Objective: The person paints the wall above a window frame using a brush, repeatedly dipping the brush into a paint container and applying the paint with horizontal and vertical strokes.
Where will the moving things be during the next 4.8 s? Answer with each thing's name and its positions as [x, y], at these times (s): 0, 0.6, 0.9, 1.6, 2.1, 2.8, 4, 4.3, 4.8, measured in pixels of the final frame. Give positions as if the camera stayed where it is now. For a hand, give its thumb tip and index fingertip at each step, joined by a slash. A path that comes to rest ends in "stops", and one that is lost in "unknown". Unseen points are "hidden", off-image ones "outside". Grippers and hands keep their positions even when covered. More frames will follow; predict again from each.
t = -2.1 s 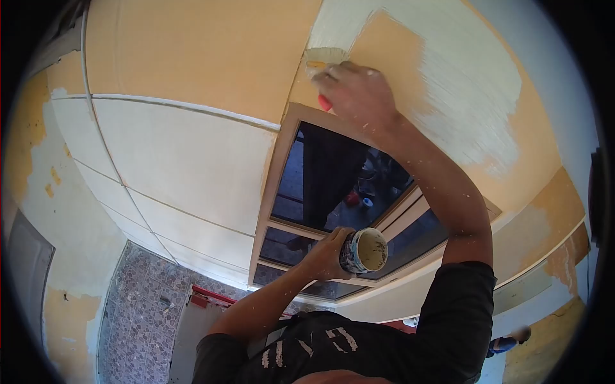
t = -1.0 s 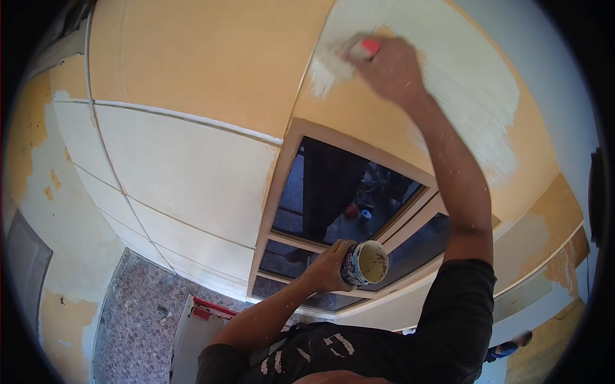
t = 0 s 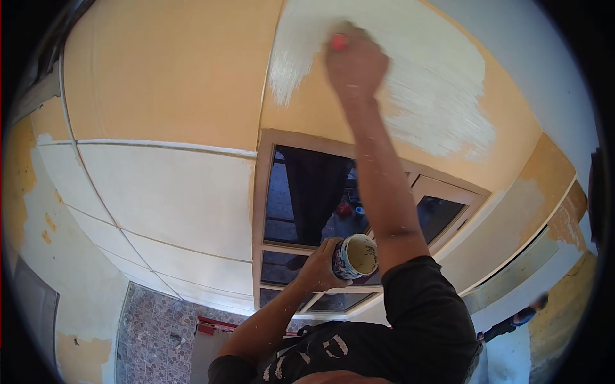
paintbrush with red-tipped handle: [339, 36] [432, 77] [303, 28] [333, 39] [435, 95] [384, 93] [340, 76] [393, 93] [356, 92]
small blue-and-white paint container: [356, 257] [354, 257] [350, 257] [353, 256] [355, 258] [350, 254] [340, 260] [349, 254] [346, 254]
right hand: [334, 37]/[339, 33] [430, 70]/[432, 74] [302, 28]/[308, 24] [327, 37]/[333, 35] [427, 86]/[429, 89] [384, 90]/[387, 89] [331, 78]/[336, 73] [389, 89]/[391, 90] [346, 90]/[350, 87]

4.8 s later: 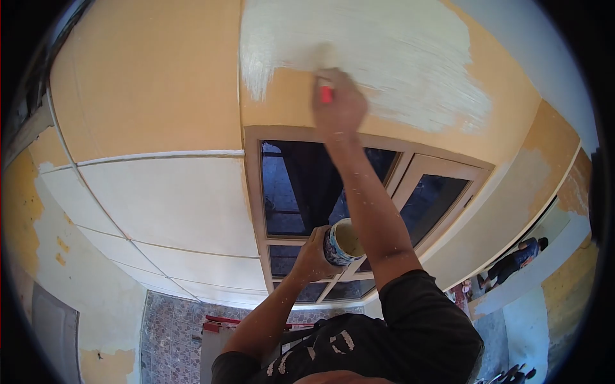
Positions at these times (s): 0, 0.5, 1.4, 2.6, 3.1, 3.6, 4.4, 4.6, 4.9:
paintbrush with red-tipped handle: [326, 77] [305, 0] [418, 116] [280, 86] [382, 104] [344, 110] [381, 41] [322, 34] [276, 131]
small blue-and-white paint container: [343, 242] [347, 241] [336, 238] [328, 245] [296, 209] [272, 212] [277, 210] stops
left hand: [345, 268]/[330, 226] [344, 266]/[331, 226] [339, 263]/[320, 226] [341, 263]/[323, 227] [317, 229]/[276, 204] [296, 225]/[247, 208] [299, 226]/[250, 206] [302, 229]/[255, 207] [301, 229]/[255, 208]
right hand: [315, 77]/[319, 73] outside [416, 115]/[417, 114] [274, 92]/[278, 87] [376, 107]/[377, 102] [344, 107]/[346, 105] [373, 35]/[379, 32] [325, 40]/[317, 31] [282, 144]/[276, 138]

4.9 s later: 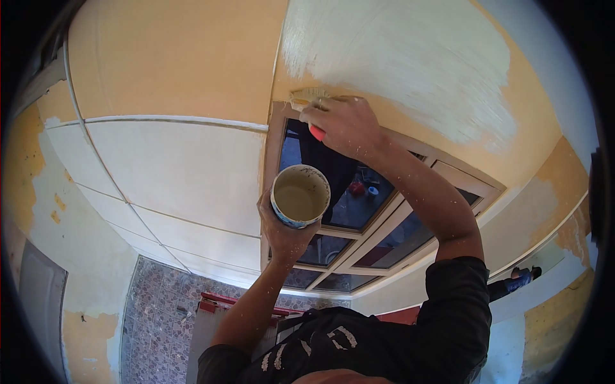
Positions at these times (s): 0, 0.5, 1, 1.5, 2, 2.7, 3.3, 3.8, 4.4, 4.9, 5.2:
paintbrush with red-tipped handle: [311, 111] [347, 19] outside [315, 88] [375, 11] [407, 21] [447, 9] [432, 72] [401, 2] [517, 83] outside
right hand: [315, 126]/[310, 118] [351, 31]/[344, 21] outside [321, 100]/[309, 90] [381, 20]/[373, 12] [411, 34]/[403, 22] [442, 7]/[443, 3] [434, 79]/[432, 72] outside [518, 78]/[521, 83] outside

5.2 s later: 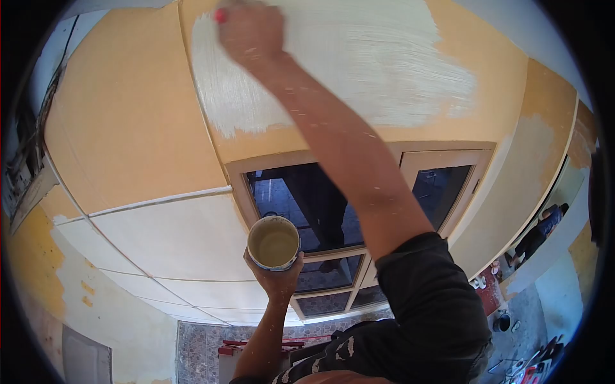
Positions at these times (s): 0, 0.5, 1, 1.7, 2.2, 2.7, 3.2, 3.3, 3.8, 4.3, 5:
paintbrush with red-tipped handle: [223, 13] [458, 25] [214, 8] [436, 50] [276, 50] [425, 82] [337, 97] [435, 108] [281, 132] [457, 138] [205, 91]
right hand: [219, 12]/[223, 13] [451, 16]/[466, 30] [209, 11]/[215, 14] [434, 43]/[439, 47] [266, 45]/[273, 43] [419, 79]/[423, 74] [330, 95]/[335, 91] [431, 103]/[433, 103] [275, 139]/[274, 133] [457, 136]/[458, 136] [204, 90]/[206, 88]

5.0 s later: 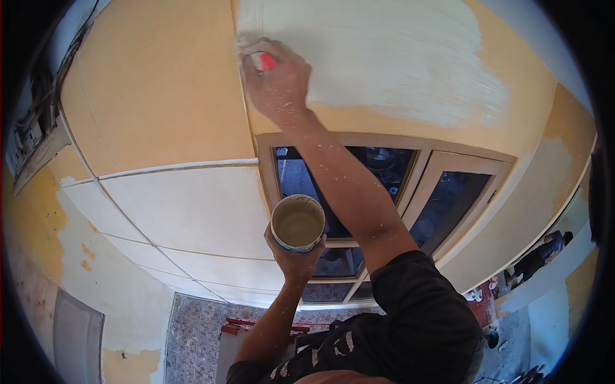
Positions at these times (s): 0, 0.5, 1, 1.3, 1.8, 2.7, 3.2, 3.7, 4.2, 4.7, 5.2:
paintbrush with red-tipped handle: [254, 55] [432, 63] [296, 18] outside [244, 34] outside [302, 83] [309, 122] [315, 59] [429, 189] [415, 238]
small blue-and-white paint container: [298, 224] [305, 221] [302, 222] [308, 222] [307, 222] [306, 223] [300, 225] [294, 226] [283, 245] [270, 246] [347, 276]
right hand: [253, 54]/[257, 52] [424, 56]/[426, 53] [290, 13]/[288, 9] outside [240, 41]/[254, 32] outside [313, 96]/[298, 88] [321, 133]/[310, 130] [329, 69]/[313, 59] [440, 197]/[440, 191] [437, 235]/[427, 235]

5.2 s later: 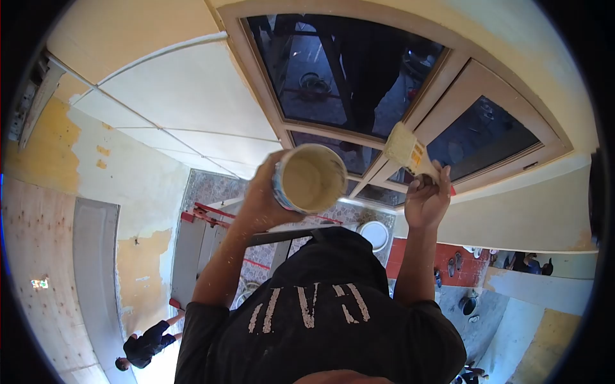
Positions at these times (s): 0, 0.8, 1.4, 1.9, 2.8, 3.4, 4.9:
paintbrush with red-tipped handle: [419, 160] [437, 163] [386, 176] [348, 190] [352, 198] [350, 199] [371, 185]
small blue-and-white paint container: [309, 180] [285, 160] [329, 173] [334, 172] [344, 183] [343, 183] [337, 180]
left hand: [308, 211]/[292, 153] [300, 187]/[270, 148] [327, 195]/[315, 139] [330, 194]/[317, 138] [340, 206]/[329, 152] [341, 206]/[329, 150] [335, 204]/[324, 153]
right hand: [448, 171]/[435, 164] [462, 173]/[448, 164] [397, 194]/[403, 187] [359, 210]/[347, 200] [360, 216]/[349, 200] [359, 214]/[348, 203] [379, 191]/[388, 189]

